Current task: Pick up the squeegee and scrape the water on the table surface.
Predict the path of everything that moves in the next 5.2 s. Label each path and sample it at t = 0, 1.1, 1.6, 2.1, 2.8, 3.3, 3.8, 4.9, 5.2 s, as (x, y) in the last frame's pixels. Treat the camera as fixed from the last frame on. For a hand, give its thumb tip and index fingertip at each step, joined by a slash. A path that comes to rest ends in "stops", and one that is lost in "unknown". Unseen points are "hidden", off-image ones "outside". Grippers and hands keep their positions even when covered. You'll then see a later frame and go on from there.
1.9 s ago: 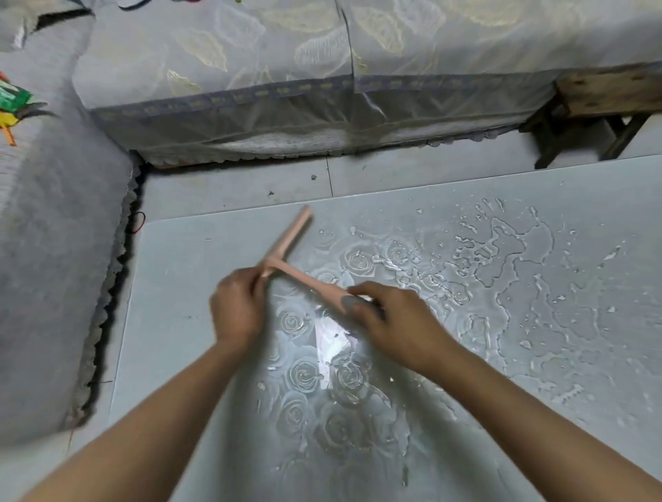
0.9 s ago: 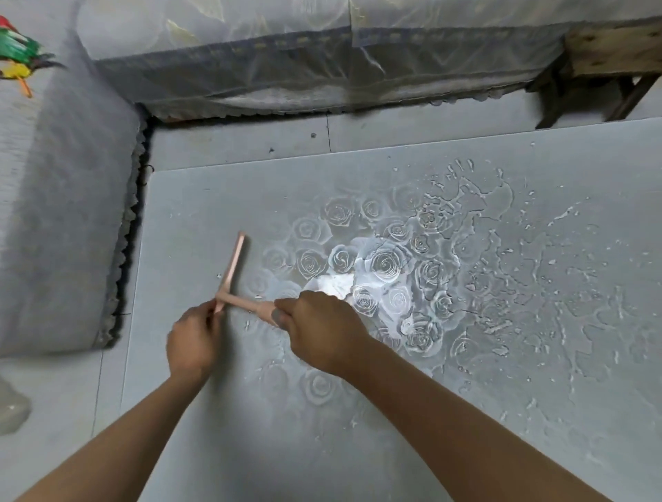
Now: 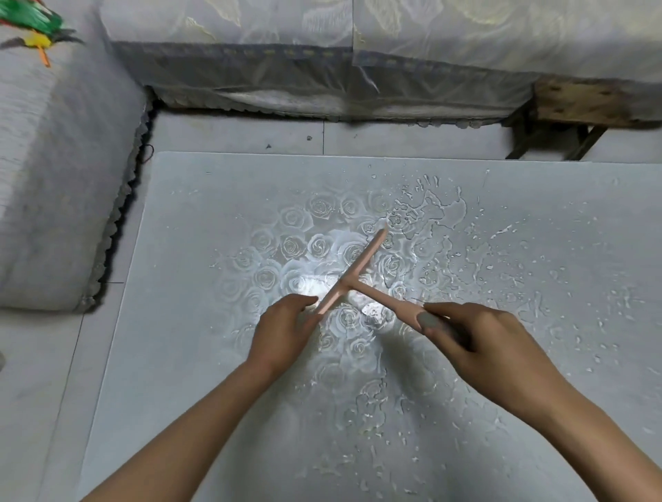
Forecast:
pink squeegee: (364, 289) (250, 367) (130, 412) (101, 431) (252, 427) (242, 408) (205, 461) (257, 366) (131, 364)
left hand: (320, 310)/(317, 298) (159, 421)/(163, 398) (76, 475)/(79, 437) (62, 494)/(84, 461) outside/(83, 498) outside/(123, 471) (200, 491)/(190, 460) (159, 470)/(146, 431) (143, 449)/(135, 419)
right hand: (425, 317)/(422, 321) (316, 395)/(268, 362) (200, 425)/(169, 401) (133, 449)/(125, 418) (284, 451)/(264, 415) (286, 426)/(260, 397) (270, 475)/(229, 450) (298, 375)/(242, 357) (167, 367)/(146, 344)

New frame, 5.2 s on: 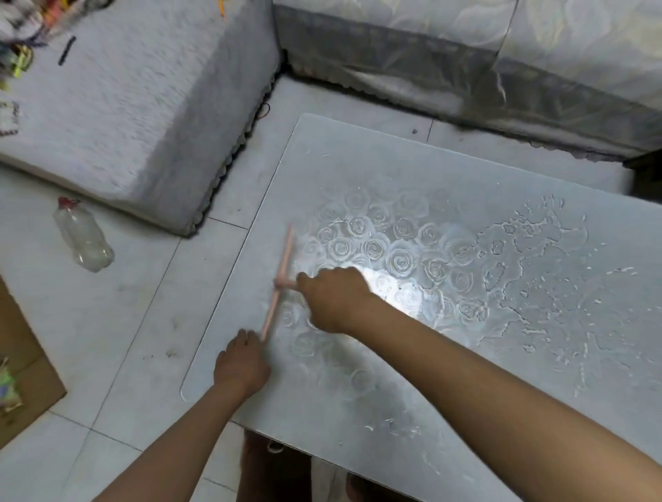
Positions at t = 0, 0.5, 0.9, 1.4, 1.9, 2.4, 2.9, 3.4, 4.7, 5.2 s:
pink squeegee: (287, 284) (340, 276) (264, 220) (250, 196) (284, 162) (298, 144) (364, 138) (380, 156) (486, 216) (355, 202)
left hand: (258, 357)/(250, 332) (228, 297)/(229, 273) (226, 259)/(236, 246) (240, 240)/(253, 223) (260, 219)/(261, 190) (263, 199)/(273, 170) (266, 189)/(279, 183) (263, 188)/(280, 179) (354, 217)/(359, 196) (330, 217)/(336, 201)
right hand: (316, 295)/(297, 272) (382, 290)/(340, 270) (296, 233)/(289, 226) (278, 197)/(258, 189) (317, 159)/(297, 158) (324, 134)/(321, 137) (389, 128)/(386, 134) (416, 158)/(404, 156) (523, 229)/(508, 220) (398, 233)/(384, 211)

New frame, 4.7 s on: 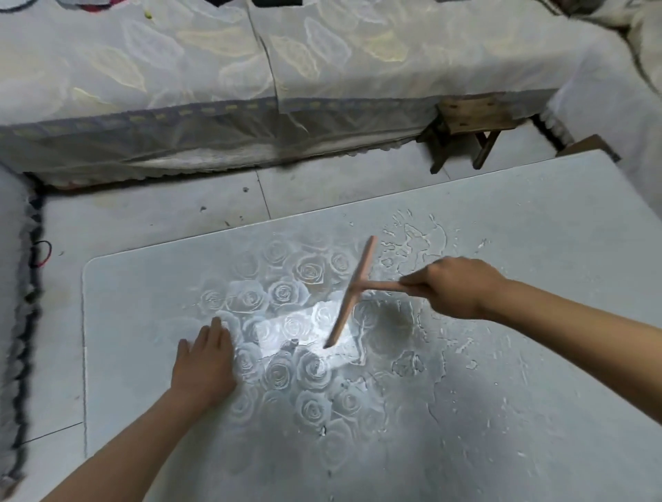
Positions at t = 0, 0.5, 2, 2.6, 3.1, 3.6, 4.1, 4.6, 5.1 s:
pink squeegee: (369, 286) (219, 375) (45, 438) (111, 403) (215, 343) (357, 332) (196, 410) (356, 329) (245, 456)
left hand: (232, 356)/(225, 323) (201, 384)/(198, 352) (75, 456)/(94, 450) (115, 418)/(113, 412) (203, 348)/(197, 345) (342, 337)/(332, 332) (178, 425)/(179, 424) (336, 337)/(327, 337) (228, 471)/(225, 461)
right hand: (410, 284)/(390, 277) (296, 376)/(263, 356) (106, 420)/(80, 406) (150, 401)/(139, 384) (262, 358)/(255, 338) (410, 348)/(396, 333) (265, 418)/(228, 399) (417, 345)/(393, 327) (313, 475)/(278, 453)

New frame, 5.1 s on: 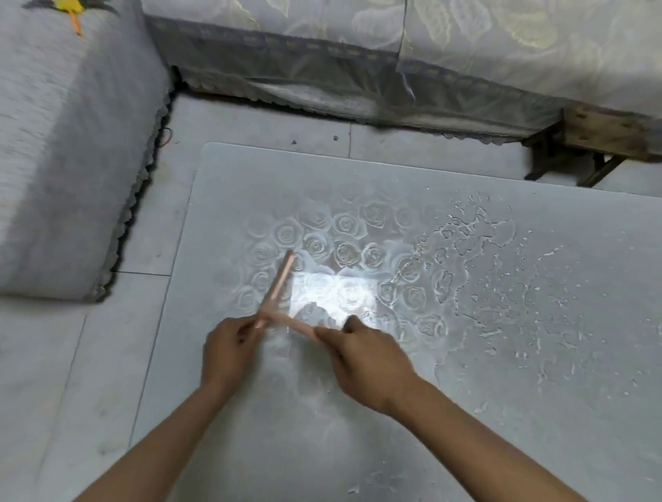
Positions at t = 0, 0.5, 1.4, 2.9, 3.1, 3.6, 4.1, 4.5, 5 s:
pink squeegee: (281, 318) (332, 333) (172, 383) (316, 367) (266, 368) (142, 459) outside (222, 427) (169, 464)
left hand: (263, 328)/(261, 321) (310, 337)/(305, 335) (157, 389)/(151, 384) (311, 371)/(308, 366) (260, 379)/(259, 368) outside/(101, 486) outside outside outside/(127, 490)
right hand: (331, 343)/(309, 319) (386, 364)/(363, 342) (227, 391)/(209, 377) (360, 384)/(331, 368) (325, 411)/(289, 387) (206, 467)/(175, 444) outside/(113, 481) (256, 440)/(258, 415) (228, 483)/(198, 442)

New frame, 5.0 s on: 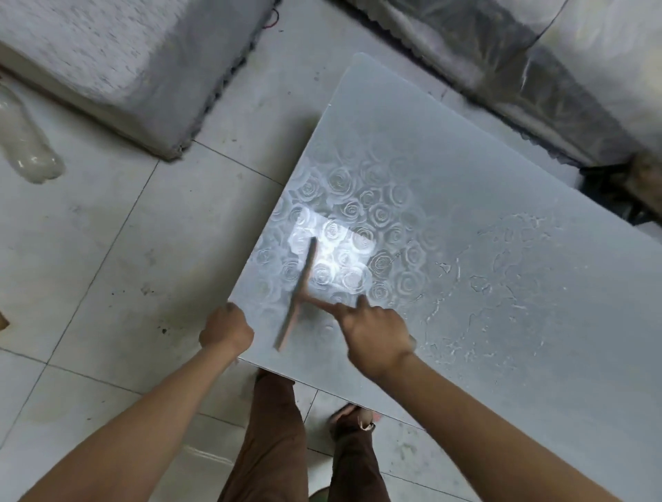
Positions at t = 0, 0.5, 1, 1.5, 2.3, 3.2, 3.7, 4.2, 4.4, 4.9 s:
pink squeegee: (311, 301) (400, 304) (473, 280) (462, 251) (617, 207) (568, 195) (613, 215) (604, 239) (598, 252) (508, 200)
left hand: (233, 327)/(230, 316) (279, 309)/(274, 294) (314, 288)/(305, 281) (368, 286)/(361, 274) (458, 259)/(452, 234) (445, 235)/(446, 220) (440, 235)/(444, 220) (451, 243)/(455, 224) (433, 251)/(439, 235) (406, 244)/(411, 219)
right hand: (359, 326)/(334, 294) (440, 336)/(413, 297) (498, 310)/(493, 292) (486, 287)/(475, 259) (624, 218)/(612, 223) (575, 202)/(566, 210) (613, 210)/(614, 235) (610, 253)/(594, 243) (599, 266)/(590, 252) (524, 220)/(509, 217)

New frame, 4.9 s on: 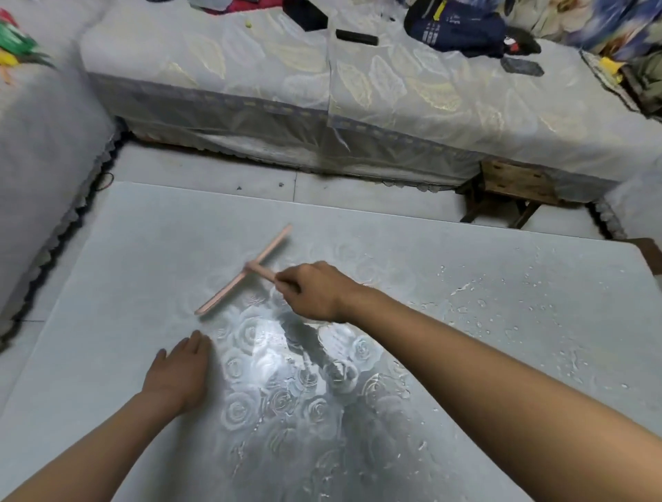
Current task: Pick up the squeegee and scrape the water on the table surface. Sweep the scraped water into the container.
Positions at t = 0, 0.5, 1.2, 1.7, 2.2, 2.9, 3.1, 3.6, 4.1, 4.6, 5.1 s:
pink squeegee: (259, 270) (285, 330) (98, 484) outside hidden hidden hidden hidden hidden hidden outside
left hand: (193, 366)/(204, 328) (106, 432)/(118, 378) outside outside unknown
right hand: (286, 285)/(280, 286) (315, 347)/(311, 345) (139, 494)/(161, 476) outside unknown

